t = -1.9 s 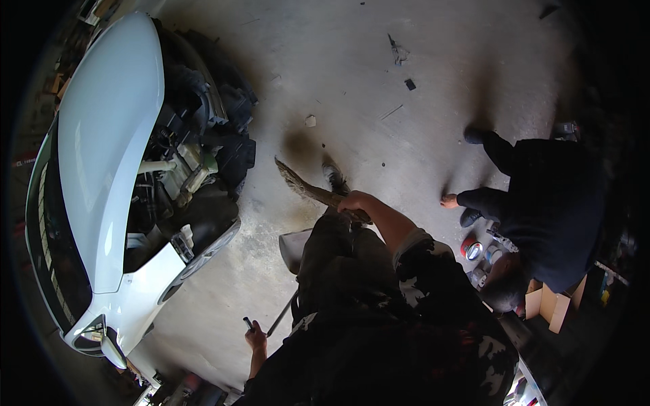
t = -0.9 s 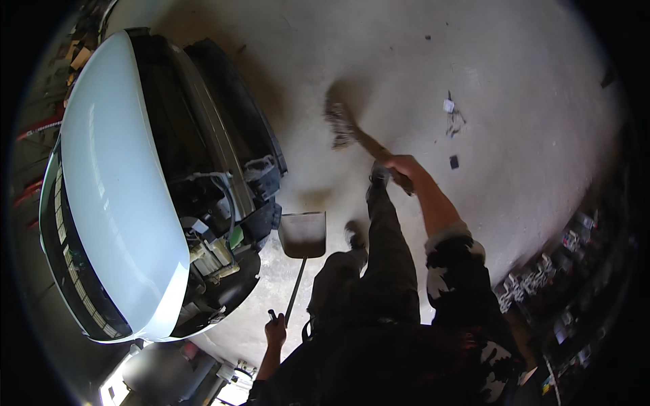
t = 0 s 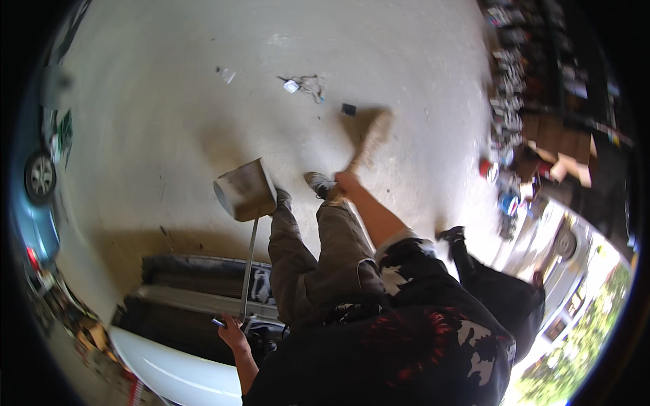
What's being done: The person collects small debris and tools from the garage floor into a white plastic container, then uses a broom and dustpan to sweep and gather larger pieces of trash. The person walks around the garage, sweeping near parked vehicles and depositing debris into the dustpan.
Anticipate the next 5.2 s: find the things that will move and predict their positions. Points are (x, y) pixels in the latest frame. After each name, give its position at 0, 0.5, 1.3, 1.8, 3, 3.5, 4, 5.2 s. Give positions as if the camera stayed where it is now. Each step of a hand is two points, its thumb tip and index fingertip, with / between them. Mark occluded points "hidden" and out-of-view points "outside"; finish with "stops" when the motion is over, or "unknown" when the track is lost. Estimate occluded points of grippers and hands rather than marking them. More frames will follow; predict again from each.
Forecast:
straw hand broom: (361, 154) (332, 133) (349, 123) (410, 124) (151, 72) (158, 50) (138, 162) (109, 183)
long-handled grey dustpan: (247, 192) (231, 199) (241, 191) (235, 184) (165, 169) (162, 163) (214, 178) (185, 214)
left hand: (223, 313)/(234, 323) (175, 265)/(179, 272) (166, 275)/(169, 280) (176, 287)/(180, 298) (155, 259)/(162, 269) (176, 258)/(192, 262) (255, 208)/(271, 199) (204, 226)/(210, 212)
right hand: (334, 178)/(336, 180) (324, 202)/(333, 199) (337, 169)/(336, 173) (382, 151)/(388, 156) (150, 108)/(155, 113) (169, 75)/(173, 76) (150, 129)/(155, 121) (103, 165)/(107, 158)

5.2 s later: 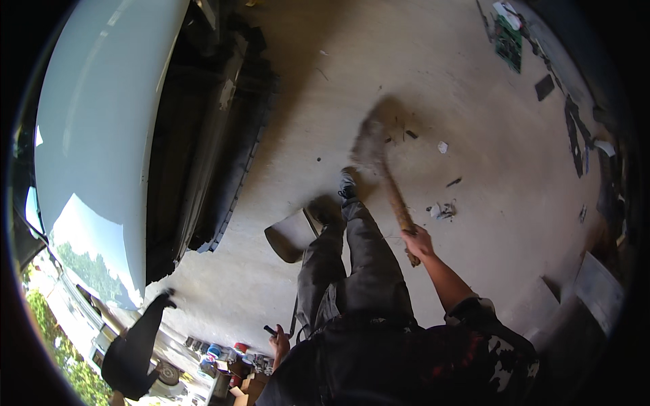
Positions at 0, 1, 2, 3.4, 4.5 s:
straw hand broom: (389, 183) (327, 120) (392, 27) outside outside
long-handled grey dustpan: (290, 236) (283, 232) (312, 79) (317, 61) outside
crumpled yellow scrap: (251, 3) (251, 3) (251, 3) (251, 3) (482, 64)
left hand: (277, 325)/(286, 338) (270, 295)/(274, 304) (293, 163)/(303, 184) (318, 105)/(332, 118) outside
right hand: (403, 233)/(406, 228) (358, 154)/(365, 155) (429, 65)/(432, 70) outside outside

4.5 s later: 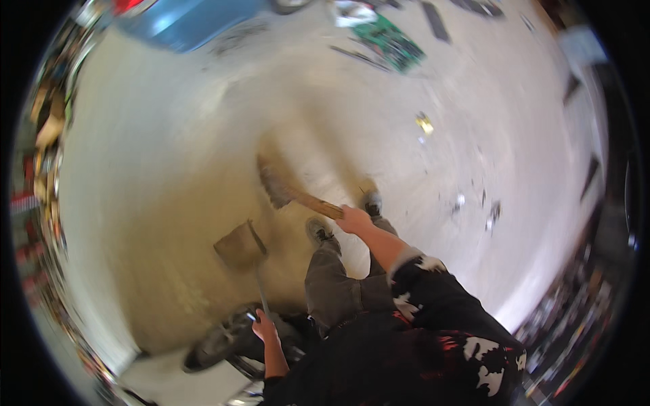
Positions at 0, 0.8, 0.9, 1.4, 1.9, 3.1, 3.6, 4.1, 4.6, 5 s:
straw hand broom: (300, 197) (475, 180) (465, 158) (490, 195) (463, 192) (472, 220) (497, 205) (457, 195) (468, 204) (501, 191)
long-handled grey dustpan: (242, 248) (382, 180) (397, 167) (420, 130) (394, 135) (516, 128) (515, 128) (485, 123) (483, 124) (507, 138)
crumpled yellow scrap: (424, 124) (476, 200) stops
left hand: (257, 311)/(266, 319) (291, 211)/(291, 231) (308, 194)/(307, 215) (368, 113)/(361, 124) (350, 94)/(339, 108) (529, 72)/(523, 67) (529, 81)/(524, 74) (518, 65)/(513, 59) (528, 78)/(526, 74) (529, 99)/(527, 93)
right hand: (339, 221)/(344, 213) (479, 225)/(480, 220) (470, 198)/(471, 195) (486, 232)/(486, 234) (464, 235)/(466, 233) (474, 191)/(470, 190) (498, 173)/(492, 177) (470, 164)/(464, 166) (489, 176)/(483, 179) (507, 163)/(504, 165)

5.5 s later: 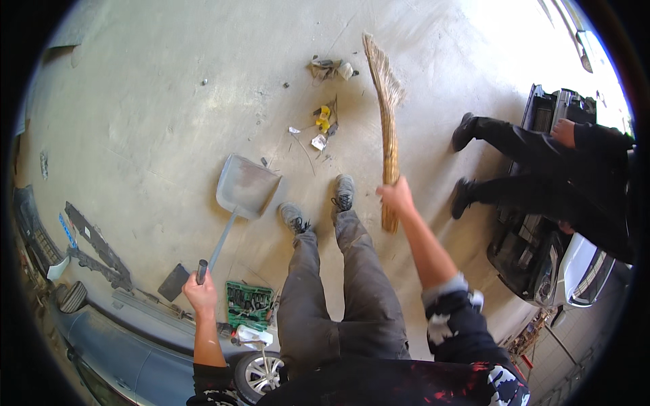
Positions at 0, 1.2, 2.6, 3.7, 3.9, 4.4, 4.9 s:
straw hand broom: (389, 132) (328, 196) (428, 204) (253, 139) (261, 219) (227, 71) (242, 203)
long-handled grey dustpan: (249, 189) (252, 193) (256, 213) (218, 229) (211, 232) (213, 211) (207, 221)
crumpled yellow scrap: (324, 118) (324, 118) (254, 201) (251, 199) (252, 201) (254, 205) (254, 211)
left hand: (204, 267)/(203, 281) (218, 254)/(214, 263) (209, 282)/(207, 290) (212, 280)/(218, 289) (210, 272)/(214, 280) (227, 295)/(229, 300) (223, 298)/(231, 305)
right hand: (379, 189)/(391, 185) (322, 259)/(334, 253) (405, 244)/(409, 245) (287, 195)/(299, 176) (317, 253)/(324, 230) (260, 107)/(274, 94) (304, 200)/(310, 179)

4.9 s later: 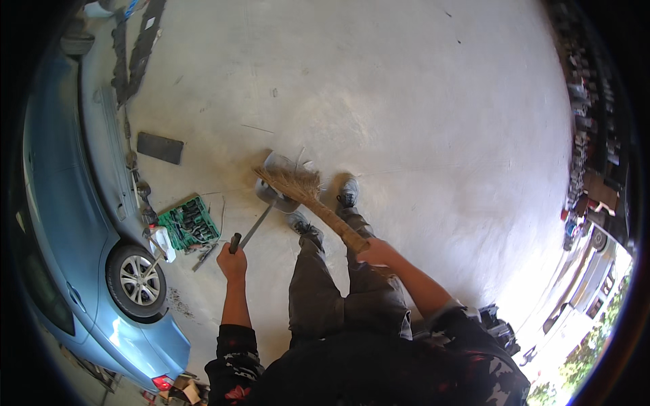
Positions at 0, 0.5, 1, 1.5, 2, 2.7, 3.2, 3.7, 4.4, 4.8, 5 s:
straw hand broom: (319, 208) (297, 119) (300, 195) (268, 225) (438, 167) (511, 98) (482, 27) outside (544, 148) (552, 187) (561, 201)
long-handled grey dustpan: (283, 186) (250, 194) (240, 205) (245, 212) (274, 171) outside outside outside (518, 19) (561, 81) (579, 117)
crumpled yellow scrap: (276, 185) (263, 187) (258, 193) (268, 181) (282, 166) outside outside outside (501, 22) (542, 76) (561, 112)
left hand: (235, 241)/(234, 251) (211, 248)/(214, 256) (217, 256)/(217, 262) (216, 244)/(215, 251) (202, 162)/(195, 172) outside outside outside outside (568, 65)/(564, 59) (586, 107)/(584, 102)
right hand: (360, 256)/(367, 245) (310, 171)/(327, 156) (345, 256)/(356, 245) (290, 261)/(304, 258) (416, 220)/(413, 227) (494, 102)/(490, 107) (458, 8)/(457, 19) (504, 7)/(501, 15) (538, 124)/(537, 124) (552, 174)/(551, 172) (564, 185)/(560, 183)

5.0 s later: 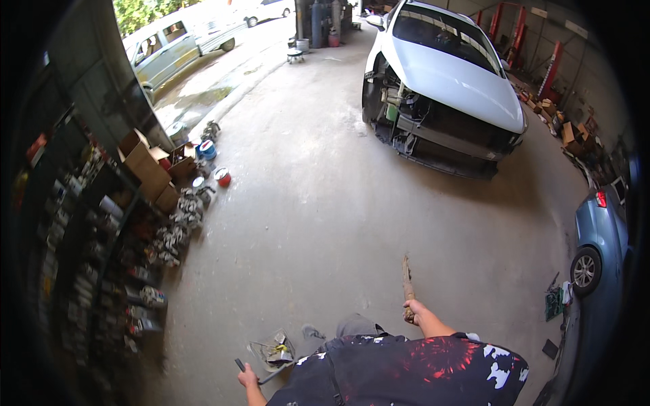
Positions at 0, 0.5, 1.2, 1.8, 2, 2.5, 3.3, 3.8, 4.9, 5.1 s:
straw hand broom: (408, 286) (342, 205) (303, 111) (272, 88) (259, 81) (232, 76) (230, 90) hidden hidden hidden
long-handled grey dustpan: (274, 354) (226, 214) (234, 120) (230, 85) (226, 85) (218, 92) (227, 97) hidden hidden hidden
crumpled yellow scrap: (279, 350) (230, 213) (236, 120) (231, 86) (227, 86) (218, 93) hidden hidden hidden hidden
left hand: (245, 363)/(250, 371) (192, 216)/(193, 225) (212, 111)/(210, 117) (217, 81)/(213, 85) (217, 83)/(214, 86) (210, 94)/(210, 95) (222, 93)/(223, 93) (267, 96)/(268, 96) (324, 106)/(322, 107) (322, 105)/(319, 105)
right hand: (404, 305)/(406, 307) (340, 215)/(342, 219) (303, 119)/(303, 121) (271, 90)/(271, 92) (260, 83)/(259, 85) (225, 78)/(224, 81) (252, 105)/(251, 108) (256, 129)/(258, 131) (319, 144)/(317, 147) (333, 153)/(332, 155)

